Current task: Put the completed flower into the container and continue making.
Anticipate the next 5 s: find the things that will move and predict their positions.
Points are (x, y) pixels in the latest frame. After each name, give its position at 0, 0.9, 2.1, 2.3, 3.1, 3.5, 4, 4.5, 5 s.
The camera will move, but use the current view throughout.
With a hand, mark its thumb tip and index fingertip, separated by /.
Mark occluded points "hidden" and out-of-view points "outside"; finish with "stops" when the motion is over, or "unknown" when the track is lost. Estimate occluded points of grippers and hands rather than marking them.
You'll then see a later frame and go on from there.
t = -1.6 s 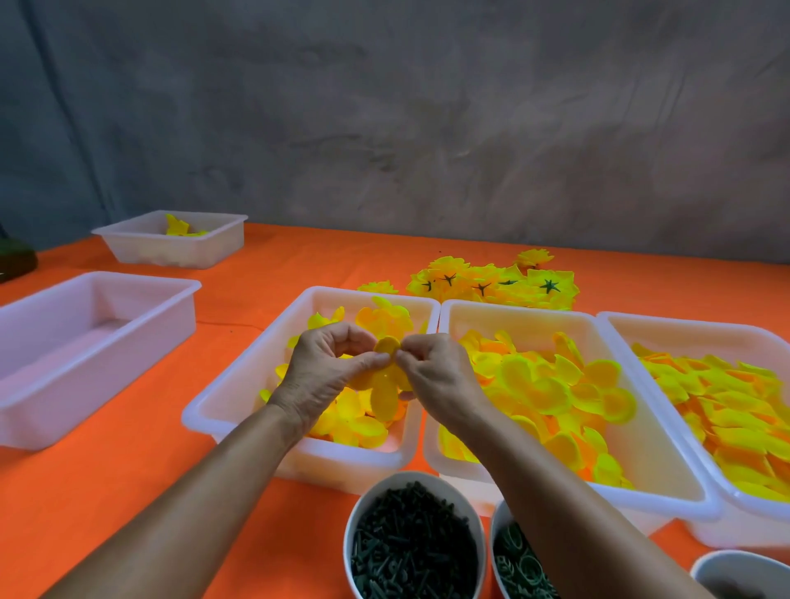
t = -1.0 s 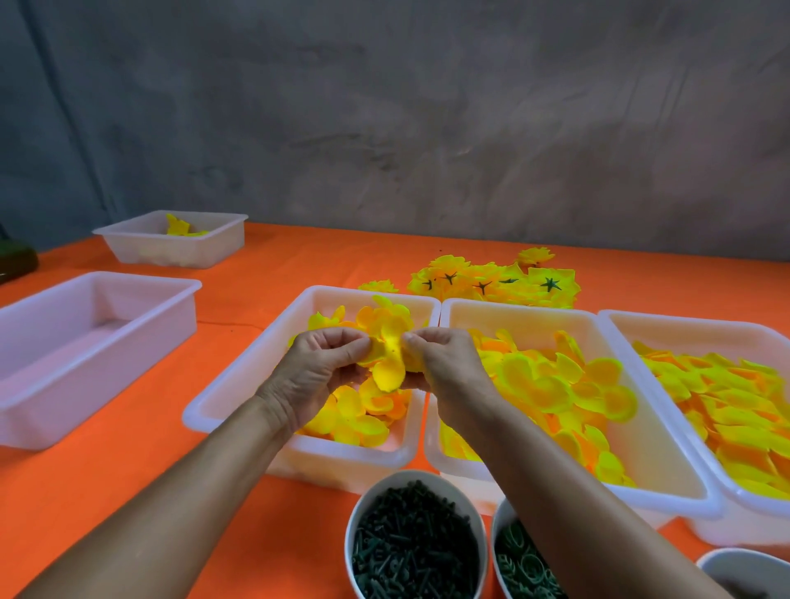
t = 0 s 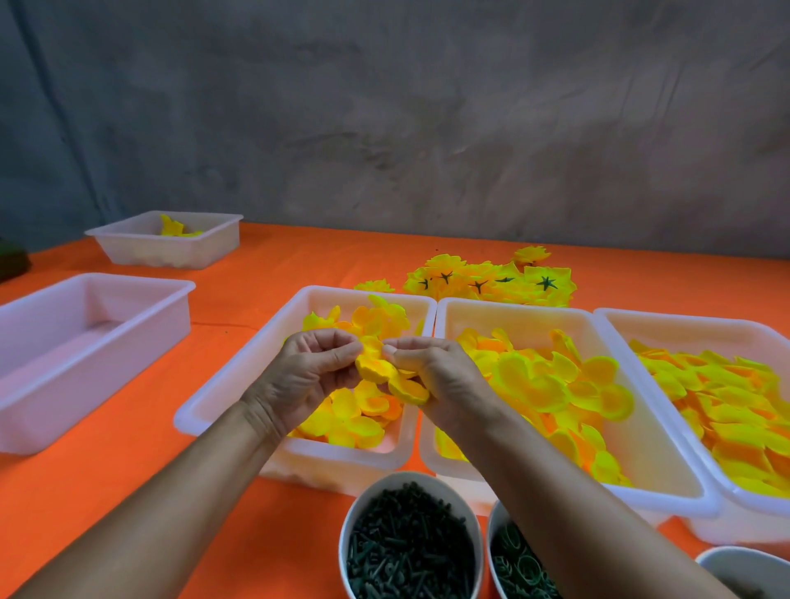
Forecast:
small yellow fabric petal piece: (388, 371) (370, 358) (379, 348) (384, 351) (384, 367) (388, 371) (384, 368) (364, 362) (371, 370)
left hand: (364, 349)/(367, 355) (356, 339)/(350, 349) (377, 331)/(386, 320) (383, 337)/(398, 328) (386, 349)/(397, 342) (388, 349)/(401, 353) (366, 341)/(370, 363) (347, 351)/(346, 356) (365, 352)/(361, 358)
right hand: (377, 354)/(371, 350) (375, 321)/(382, 354) (379, 337)/(378, 343) (391, 330)/(386, 329) (386, 341)/(383, 341) (389, 341)/(384, 344) (396, 349)/(392, 354) (383, 354)/(384, 359) (394, 367)/(371, 359)

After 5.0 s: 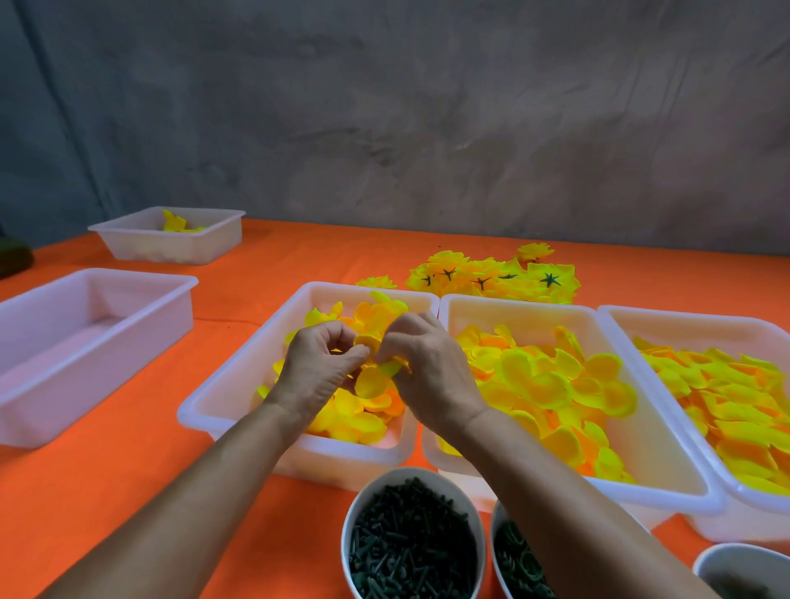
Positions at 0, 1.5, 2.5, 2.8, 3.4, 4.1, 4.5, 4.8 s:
small yellow fabric petal piece: (374, 366) (397, 340) (386, 366) (386, 365) (385, 378) (394, 341) stops
left hand: (368, 347)/(363, 353) (331, 364)/(330, 356) (384, 354)/(365, 362) (387, 355)/(377, 354) (385, 363)/(381, 351) (371, 338)/(361, 332) (366, 329)/(367, 336) (394, 343)/(376, 363)
right hand: (397, 363)/(374, 355) (401, 328)/(404, 331) (385, 340)/(409, 358) (383, 340)/(417, 357) (377, 347)/(416, 360) (421, 325)/(428, 340) (401, 340)/(411, 327) (398, 344)/(403, 336)

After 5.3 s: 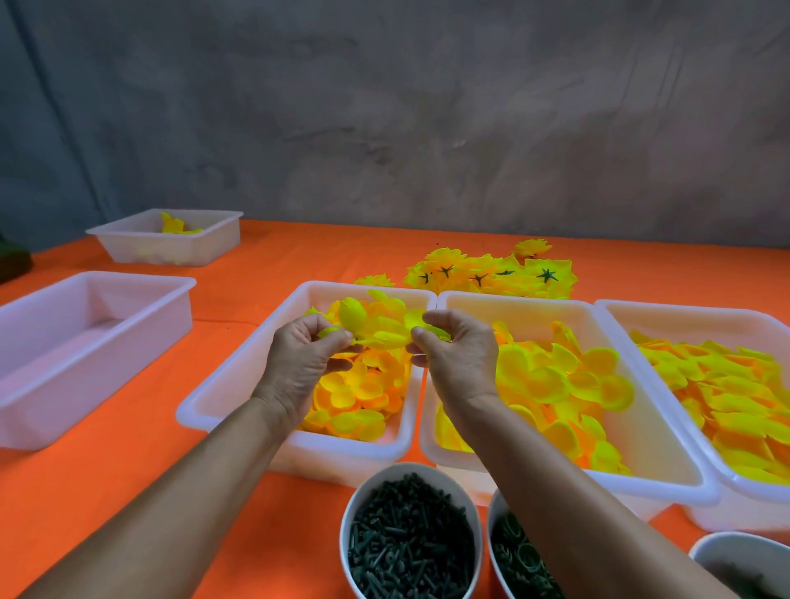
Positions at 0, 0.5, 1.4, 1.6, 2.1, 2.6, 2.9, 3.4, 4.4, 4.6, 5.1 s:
small yellow fabric petal piece: (353, 326) (338, 334) (370, 342) (382, 347) (368, 333) (373, 352) (380, 394) hidden hidden hidden hidden
rounded yellow fabric petal piece: hidden hidden hidden hidden hidden hidden hidden hidden (499, 345) (484, 334) (481, 336)
left hand: (350, 335)/(337, 339) (350, 339)/(329, 319) (363, 348)/(360, 343) (366, 356)/(371, 348) (367, 339)/(370, 333) (375, 353)/(373, 364) (387, 382)/(362, 395) (484, 331)/(470, 336) (482, 333)/(484, 334) (465, 325)/(470, 314) (463, 328)/(479, 323)
right hand: (415, 328)/(417, 316) (403, 347)/(404, 317) (398, 299)/(386, 330) (381, 353)/(388, 343) (369, 350)/(372, 338) (437, 335)/(435, 325) (567, 338)/(568, 327) (545, 376)/(546, 369) (530, 393)/(524, 380) (559, 342)/(558, 332) (546, 367)/(531, 342)

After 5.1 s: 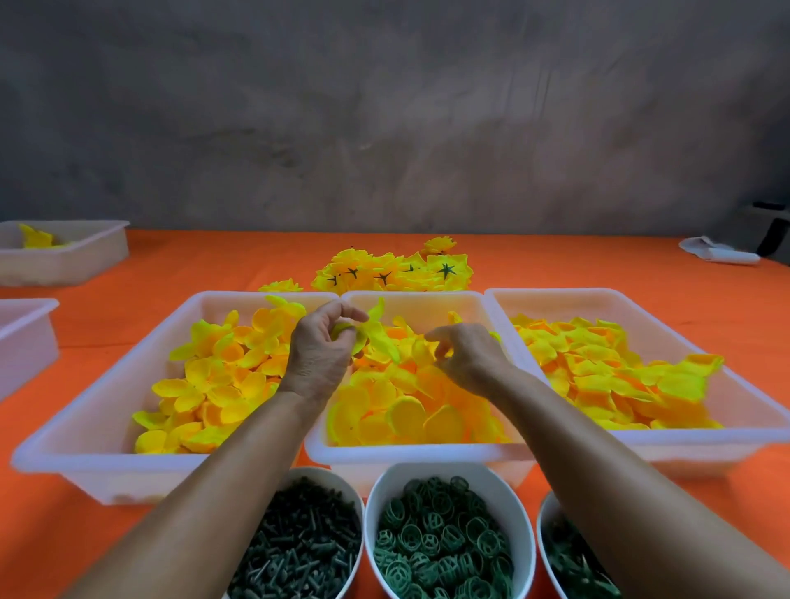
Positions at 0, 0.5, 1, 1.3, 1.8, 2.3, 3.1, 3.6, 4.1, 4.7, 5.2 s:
rounded yellow fabric petal piece: (370, 331) (379, 331) (411, 371) hidden hidden hidden hidden hidden hidden hidden hidden
rounded yellow fabric petal piece: hidden (449, 362) (460, 332) (441, 346) (403, 350) (407, 360) (400, 369) (396, 355) (401, 344) (374, 333) (363, 335)
thin yellow four-lobed petal layer: hidden hidden hidden hidden hidden hidden hidden hidden hidden (429, 314) (446, 312)
left hand: (353, 326)/(367, 319) (354, 332)/(372, 329) (381, 371)/(405, 368) (401, 332)/(396, 355) (386, 338)/(387, 339) (397, 347)/(386, 354) (407, 345)/(395, 349) (387, 340)/(382, 339) (372, 333)/(375, 319) (374, 333)/(359, 303) (369, 320)/(360, 326)
right hand: (438, 355)/(425, 333) (443, 375)/(432, 351) (450, 309)/(446, 314) (427, 323)/(430, 329) (411, 332)/(405, 337) (405, 335)/(425, 346) (398, 341)/(417, 345) (402, 341)/(399, 332) (416, 336)/(417, 323) (431, 316)/(445, 310) (453, 307)/(457, 300)

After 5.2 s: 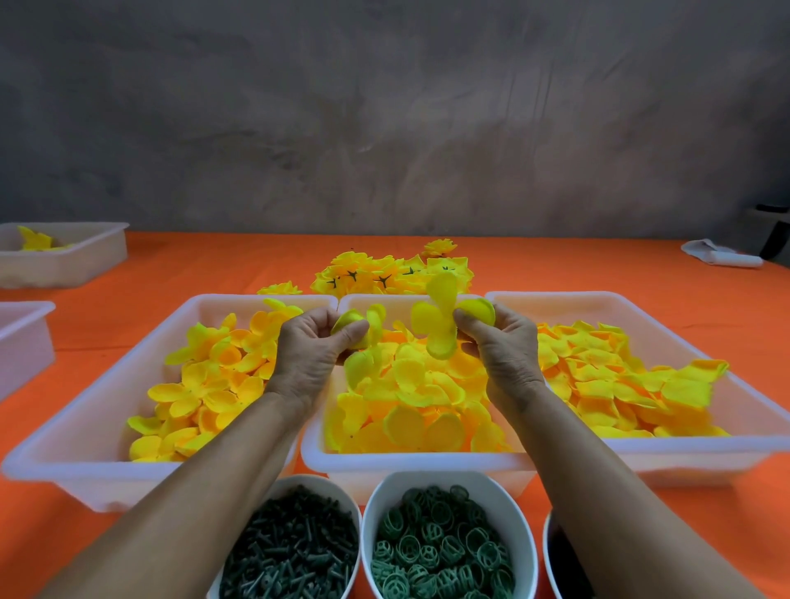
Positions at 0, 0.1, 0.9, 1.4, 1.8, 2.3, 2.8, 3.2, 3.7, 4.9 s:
rounded yellow fabric petal piece: (362, 340) (361, 341) (391, 362) (392, 382) hidden hidden hidden hidden hidden hidden
thin yellow four-lobed petal layer: (446, 316) (446, 321) (448, 361) hidden hidden hidden hidden hidden hidden hidden
stack of pointed yellow petals: hidden hidden hidden hidden hidden hidden hidden hidden (569, 365) (532, 337)
left hand: (367, 325)/(358, 331) (367, 321)/(353, 333) (404, 374)/(404, 366) (422, 398)/(407, 389) (420, 397)/(402, 407) (419, 360)/(413, 359) (529, 332)/(526, 334) (510, 349)/(506, 350) (509, 357)/(501, 358) (518, 340)/(518, 323)
right hand: (453, 311)/(457, 304) (453, 309)/(456, 302) (476, 358)/(461, 337) (449, 334)/(457, 339) (446, 329)/(439, 322) (589, 358)/(578, 356) (586, 363)/(574, 343) (558, 361)/(538, 345) (571, 378)/(562, 354) (538, 337)/(537, 335)

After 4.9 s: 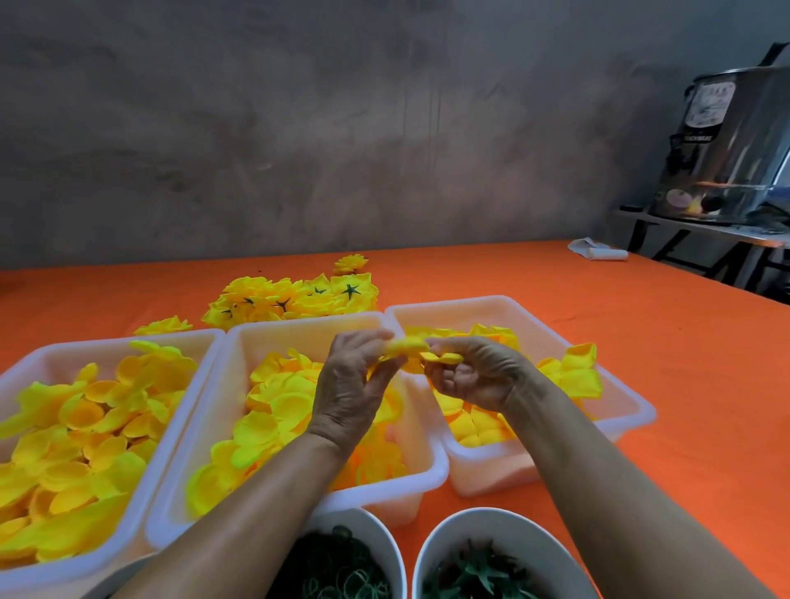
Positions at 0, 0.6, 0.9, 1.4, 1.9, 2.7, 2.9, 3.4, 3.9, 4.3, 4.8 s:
stack of pointed yellow petals: (416, 352) (413, 356) (407, 347) (405, 343) (396, 354) (403, 347) (417, 333) (378, 349) (391, 348) (376, 345) (384, 344)
pointed yellow petal layer: hidden hidden hidden hidden hidden hidden hidden hidden (419, 345) (448, 341) (467, 354)
left hand: (402, 357)/(402, 340) (395, 361)/(395, 364) (387, 347)/(378, 363) (389, 335)/(376, 334) (388, 343)/(392, 336) (398, 363)/(393, 350) (394, 349)/(369, 339) (378, 353)/(383, 350) (393, 360)/(377, 362) (377, 342)/(378, 336) (382, 347)/(388, 343)
right hand: (422, 351)/(421, 349) (410, 356)/(406, 353) (409, 348)/(403, 348) (407, 357)/(423, 354) (412, 345)/(399, 343) (421, 339)/(426, 341) (429, 332)/(443, 337) (394, 394)/(395, 374) (423, 345)/(419, 349) (453, 330)/(456, 336) (472, 369)/(467, 361)

